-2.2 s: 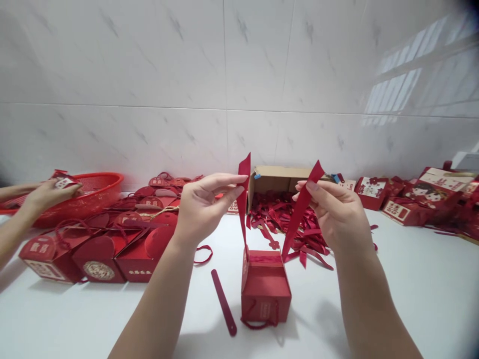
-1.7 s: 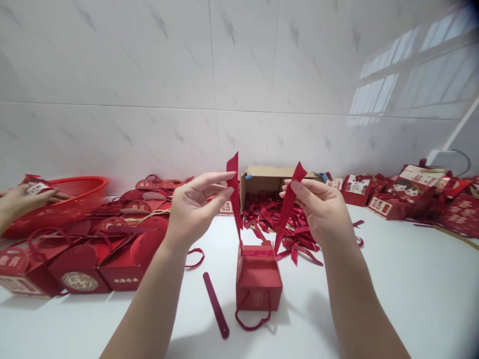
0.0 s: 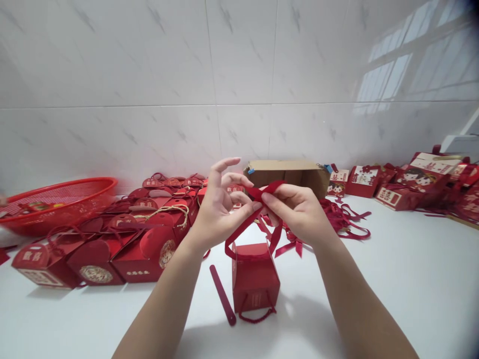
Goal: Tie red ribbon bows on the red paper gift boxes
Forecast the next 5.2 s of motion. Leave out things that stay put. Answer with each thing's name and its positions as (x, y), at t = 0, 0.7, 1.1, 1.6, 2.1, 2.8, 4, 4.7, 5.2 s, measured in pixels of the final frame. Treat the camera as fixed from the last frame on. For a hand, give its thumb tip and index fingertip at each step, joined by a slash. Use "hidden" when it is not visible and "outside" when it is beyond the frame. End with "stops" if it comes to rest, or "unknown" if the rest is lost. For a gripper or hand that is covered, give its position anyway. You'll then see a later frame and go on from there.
small red gift box with double-happiness label: (255, 280) (255, 280) (255, 280) (255, 280) (255, 280) (263, 300) (256, 330) stops
red satin ribbon: (258, 195) (249, 208) (254, 215) (260, 259) (264, 263) (261, 266) (260, 269) stops
left hand: (261, 203)/(241, 163) (246, 191)/(253, 179) (239, 208)/(248, 196) (183, 262)/(200, 254) (235, 265)/(236, 249) (259, 281)/(262, 255) (252, 273)/(243, 274) (242, 264)/(219, 270) (239, 262)/(236, 277)
right hand: (265, 200)/(253, 196) (270, 207)/(250, 212) (279, 220)/(264, 216) (338, 268)/(341, 283) (301, 253)/(294, 242) (264, 278)/(261, 248) (269, 263)/(288, 277) (277, 268)/(296, 281) (283, 270)/(278, 265)

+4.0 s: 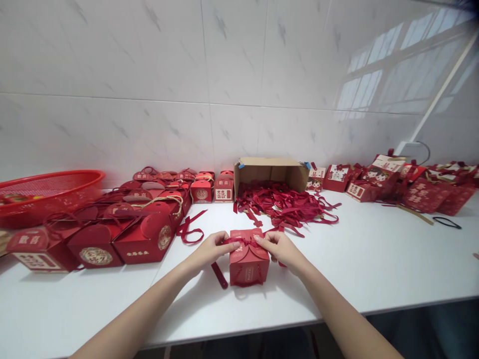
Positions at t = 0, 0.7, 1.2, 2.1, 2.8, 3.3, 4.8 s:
red satin ribbon: (248, 241) (247, 243) (246, 237) (249, 232) (246, 238) (245, 236) (244, 239)
left hand: (241, 243)/(234, 247) (233, 238)/(213, 244) (232, 231)/(229, 244) (246, 227)/(248, 228) (235, 237)/(222, 242) (257, 219)/(256, 229) (243, 240)/(243, 239)
right hand: (255, 237)/(270, 248) (261, 239)/(276, 250) (265, 236)/(262, 235) (251, 239)/(249, 230) (249, 241)/(245, 242) (246, 243)/(242, 245) (247, 243)/(245, 242)

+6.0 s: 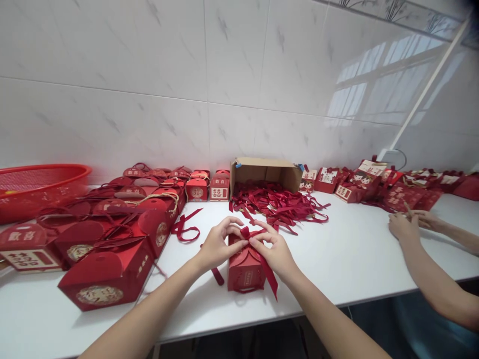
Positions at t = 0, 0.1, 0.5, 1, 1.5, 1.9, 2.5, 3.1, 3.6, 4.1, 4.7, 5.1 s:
red satin ribbon: (246, 235) (246, 236) (246, 236) (249, 234) (247, 239) (247, 239) (247, 243) (241, 247) stops
left hand: (247, 242)/(243, 226) (246, 242)/(243, 227) (243, 243)/(243, 228) (243, 238)/(244, 234) (245, 243)/(248, 241) (244, 240)/(246, 242) (241, 239)/(245, 242) (241, 236)/(251, 231) (237, 241)/(242, 243) (244, 241)/(241, 243) (238, 241)/(240, 245) (243, 237)/(240, 249)
right hand: (250, 239)/(249, 244) (250, 239)/(249, 245) (249, 240)/(247, 247) (252, 239)/(247, 241) (251, 250)/(244, 247) (256, 246)/(252, 241) (246, 234)/(250, 233) (252, 243)/(239, 251) stops

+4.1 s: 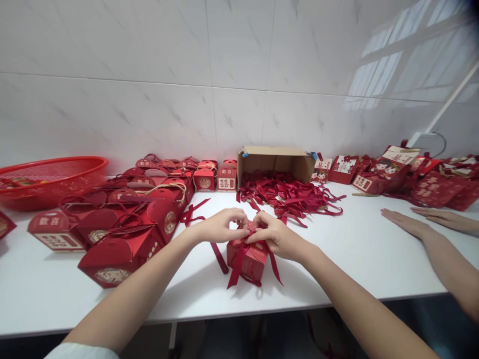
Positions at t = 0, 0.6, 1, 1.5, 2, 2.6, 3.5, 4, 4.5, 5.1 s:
left hand: (247, 233)/(245, 235) (242, 233)/(243, 237) (246, 229)/(243, 240) (246, 228)/(236, 233) (241, 231)/(240, 237) (244, 225)/(248, 232) (243, 228)/(243, 226) (244, 224)/(245, 220) (250, 224)/(248, 228) (256, 231)/(252, 236)
right hand: (258, 239)/(245, 246) (258, 237)/(244, 246) (259, 236)/(245, 246) (257, 238)/(244, 247) (258, 237)/(244, 246) (257, 237)/(244, 246) (262, 237)/(243, 245) (260, 232)/(245, 235) (259, 226)/(260, 218) (261, 224)/(263, 219)

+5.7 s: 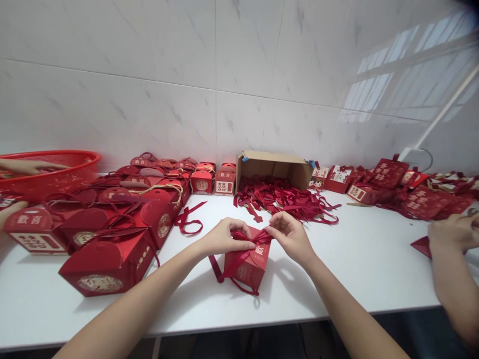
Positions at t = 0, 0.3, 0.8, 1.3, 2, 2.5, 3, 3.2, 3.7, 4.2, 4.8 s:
red satin ribbon: (256, 240) (258, 238) (258, 237) (251, 243) (250, 238) (249, 239) (245, 242) (243, 245) (241, 241) (248, 235) (251, 248)
left hand: (256, 247)/(251, 243) (259, 244)/(256, 242) (258, 237)/(255, 241) (255, 234)/(251, 241) (248, 228)/(249, 225) (247, 228)/(245, 227) (249, 233)/(240, 226) (250, 235)/(239, 225) (246, 229)/(234, 221) (243, 226)/(236, 216) (241, 226)/(247, 225)
right hand: (267, 227)/(271, 225) (264, 224)/(268, 222) (268, 240)/(279, 255) (270, 255)/(281, 271) (257, 237)/(249, 220) (257, 236)/(249, 234) (260, 242)/(244, 243) (262, 247)/(243, 248) (262, 248)/(240, 249) (264, 225)/(265, 218) (258, 295)/(271, 228)

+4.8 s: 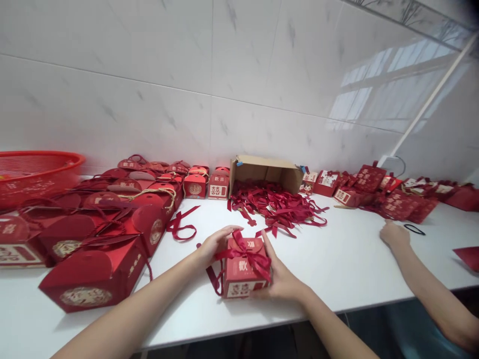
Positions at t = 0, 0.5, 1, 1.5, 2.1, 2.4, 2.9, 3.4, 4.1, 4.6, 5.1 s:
small red gift box with double-happiness label: (245, 269) (358, 208) (358, 208) (358, 208) (358, 208) (358, 208) (358, 208) (358, 208) (358, 208) hidden hidden
red satin ribbon: (246, 252) (358, 198) (358, 198) (358, 198) (358, 198) (358, 198) (358, 198) (358, 198) hidden hidden hidden
red satin ribbon: (180, 225) (180, 225) (180, 225) (180, 225) (180, 225) (180, 225) (187, 226) (230, 245) (177, 297) (207, 288) (264, 220)
flat dark red threading stick: (210, 273) (210, 273) (210, 273) (210, 273) (210, 273) (220, 266) (220, 249) (248, 221) (246, 219) (249, 219) (300, 177)
red gift box with round gold emblem: (96, 275) (96, 275) (96, 275) (96, 275) (96, 275) (96, 275) (96, 275) (96, 275) (96, 275) (120, 287) (215, 255)
left hand: (237, 231)/(242, 230) (241, 232)/(242, 231) (234, 236)/(236, 227) (222, 236)/(216, 223) (227, 311)/(221, 277) (219, 287)/(225, 273) (212, 242)/(212, 242) (228, 267)/(217, 283) unknown
right hand: (254, 299)/(266, 232) (317, 260)/(328, 249) (314, 260)/(316, 252) (229, 230)/(234, 219) (223, 248)/(212, 240) (210, 263)/(199, 257) (223, 230)/(213, 250) (245, 213)/(240, 217) (246, 218)/(242, 221) (247, 215)/(243, 219) (297, 176)/(295, 179)

